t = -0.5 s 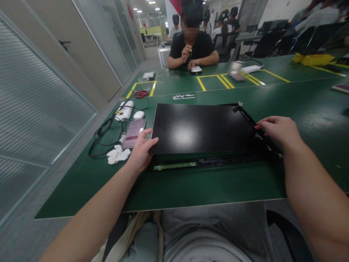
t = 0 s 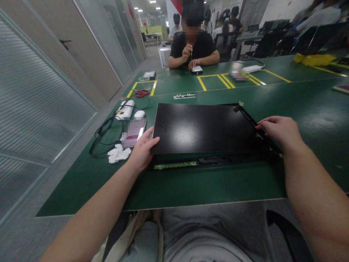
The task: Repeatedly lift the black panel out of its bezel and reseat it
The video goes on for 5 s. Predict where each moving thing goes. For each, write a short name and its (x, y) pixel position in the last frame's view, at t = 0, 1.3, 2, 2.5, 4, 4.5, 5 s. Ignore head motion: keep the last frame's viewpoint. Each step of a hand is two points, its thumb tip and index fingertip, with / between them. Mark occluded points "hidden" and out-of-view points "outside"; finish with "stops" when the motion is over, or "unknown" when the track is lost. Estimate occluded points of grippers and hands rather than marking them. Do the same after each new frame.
left hand: (162, 139)/(160, 126) (161, 139)/(161, 125) (163, 140)/(162, 126) (163, 140)/(159, 128) (162, 140)/(158, 130) (164, 148)/(160, 139) (163, 148)/(161, 137)

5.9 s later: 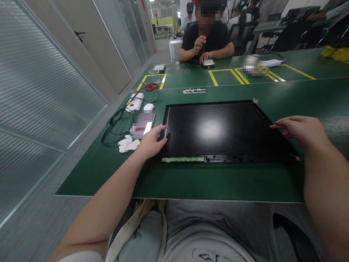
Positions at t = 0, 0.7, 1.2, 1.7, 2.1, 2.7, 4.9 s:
left hand: (166, 139)/(168, 128) (166, 138)/(169, 128) (165, 139)/(168, 129) (165, 139)/(168, 129) (165, 139)/(168, 129) (174, 149)/(172, 129) (164, 138)/(168, 130)
right hand: (276, 124)/(274, 126) (272, 131)/(266, 125) stops

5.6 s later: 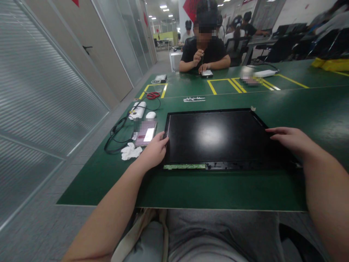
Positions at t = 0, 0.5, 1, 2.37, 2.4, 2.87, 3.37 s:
black flat display panel: (219, 137) (219, 137) (218, 133) (215, 134) (215, 134) (215, 133) (217, 127)
left hand: (165, 146)/(170, 139) (163, 147)/(170, 137) (165, 138)/(162, 127) (178, 143)/(172, 134) (179, 143)/(172, 134) (178, 144)/(169, 132) (178, 144)/(166, 128)

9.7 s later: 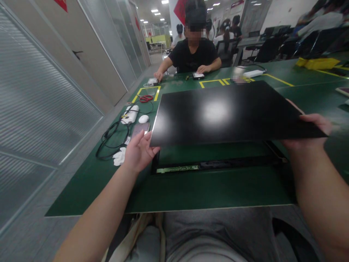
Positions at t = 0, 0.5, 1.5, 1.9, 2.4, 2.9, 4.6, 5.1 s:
black flat display panel: (226, 113) (200, 126) (202, 133) (203, 132) (205, 132) stops
left hand: (148, 132)/(158, 129) (149, 135)/(154, 126) (155, 137)/(156, 129) (157, 136)/(157, 129) (158, 137)/(160, 131) (159, 136)/(160, 130) (162, 139)/(163, 130) (163, 140)/(164, 131)
right hand: (295, 115)/(286, 103) (271, 122)/(260, 116) (264, 128)/(263, 124) stops

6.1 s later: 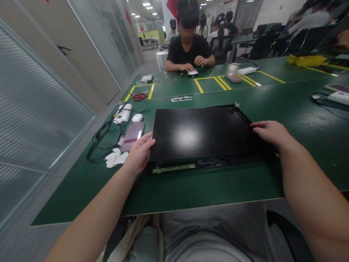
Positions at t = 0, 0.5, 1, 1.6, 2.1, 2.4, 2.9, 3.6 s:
right hand: (254, 129)/(250, 128) (260, 135)/(250, 128) stops

